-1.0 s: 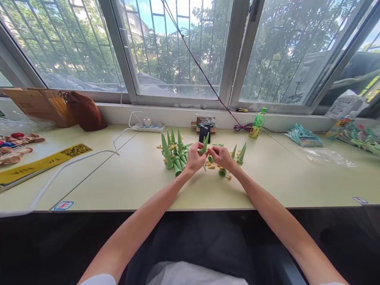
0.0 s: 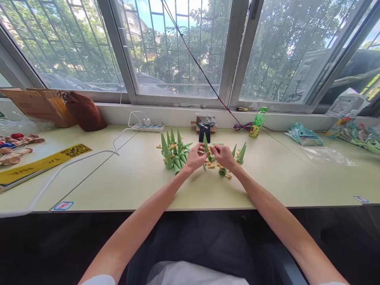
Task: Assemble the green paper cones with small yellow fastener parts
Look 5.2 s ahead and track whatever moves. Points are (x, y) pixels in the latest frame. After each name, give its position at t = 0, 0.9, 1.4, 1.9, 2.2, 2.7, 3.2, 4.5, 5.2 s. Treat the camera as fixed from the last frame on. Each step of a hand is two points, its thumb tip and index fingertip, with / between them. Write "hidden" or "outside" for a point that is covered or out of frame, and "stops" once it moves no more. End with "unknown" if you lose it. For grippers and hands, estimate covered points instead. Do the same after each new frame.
left hand: (211, 153)/(208, 149) (209, 151)/(208, 150) (209, 152)/(209, 152) (211, 148)/(210, 152) (210, 146)/(208, 154) (210, 145)/(207, 153) (211, 150)/(210, 151) (208, 145)/(207, 151) (211, 147)/(209, 149)

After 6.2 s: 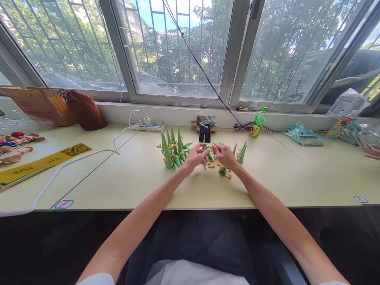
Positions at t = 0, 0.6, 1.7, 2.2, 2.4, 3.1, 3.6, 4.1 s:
green paper cone: (207, 147) (207, 148) (207, 147) (207, 147) (207, 147) (208, 148) (207, 149) (207, 155)

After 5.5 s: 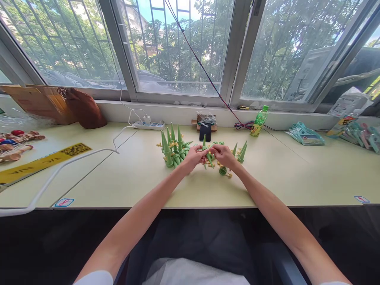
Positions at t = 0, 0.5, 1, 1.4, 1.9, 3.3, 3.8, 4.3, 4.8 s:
right hand: (210, 149)/(216, 155) (211, 146)/(215, 154) (210, 146)/(216, 154) (210, 147)/(215, 154) (210, 146)/(215, 154) (210, 147)/(214, 154) (212, 144)/(217, 152) stops

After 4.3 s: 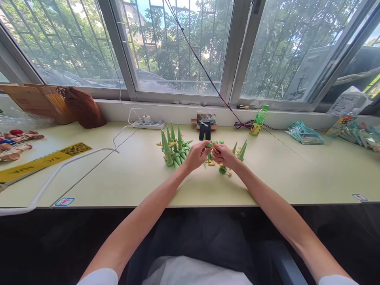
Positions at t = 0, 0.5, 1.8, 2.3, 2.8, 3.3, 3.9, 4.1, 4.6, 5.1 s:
green paper cone: (210, 149) (210, 153) (211, 154) (212, 154) (210, 154) (204, 151) (202, 150) stops
right hand: (213, 140)/(219, 152) (211, 141)/(219, 152) (211, 142)/(218, 151) (212, 141)/(219, 151) (210, 142)/(216, 152) (209, 144)/(214, 155) (209, 144)/(215, 154) (209, 145)/(210, 146) (207, 147)/(207, 148) (207, 147)/(209, 151)

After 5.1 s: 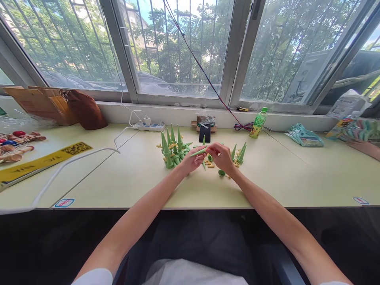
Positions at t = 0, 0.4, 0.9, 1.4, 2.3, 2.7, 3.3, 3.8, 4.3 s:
left hand: (206, 147)/(206, 150) (206, 148)/(205, 149) (206, 148)/(205, 149) (206, 147)/(206, 149) (207, 155)/(207, 151) (206, 156)/(204, 154) (201, 155)/(199, 156) (202, 152)/(202, 154) (205, 152)/(205, 154)
right hand: (206, 149)/(208, 153) (206, 149)/(209, 153) (206, 149)/(210, 154) (207, 148)/(210, 153) (209, 147)/(209, 150) (208, 151)/(208, 154) (207, 158)/(208, 160) (208, 163)/(210, 164) (207, 158)/(209, 161)

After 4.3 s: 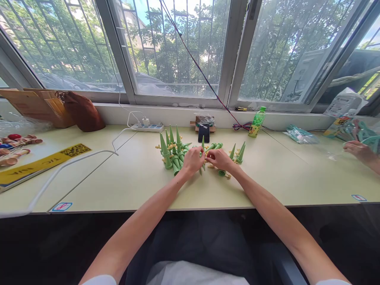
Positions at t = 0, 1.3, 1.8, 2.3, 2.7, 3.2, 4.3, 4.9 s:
small yellow fastener: (205, 157) (204, 153) (205, 151) (206, 147) (206, 146) stops
right hand: (206, 158)/(209, 161) (204, 153)/(205, 152) (205, 150)/(205, 151) (208, 146)/(206, 149) (207, 146)/(207, 150) (208, 145)/(213, 153) (210, 144)/(211, 150) (209, 146)/(210, 150)

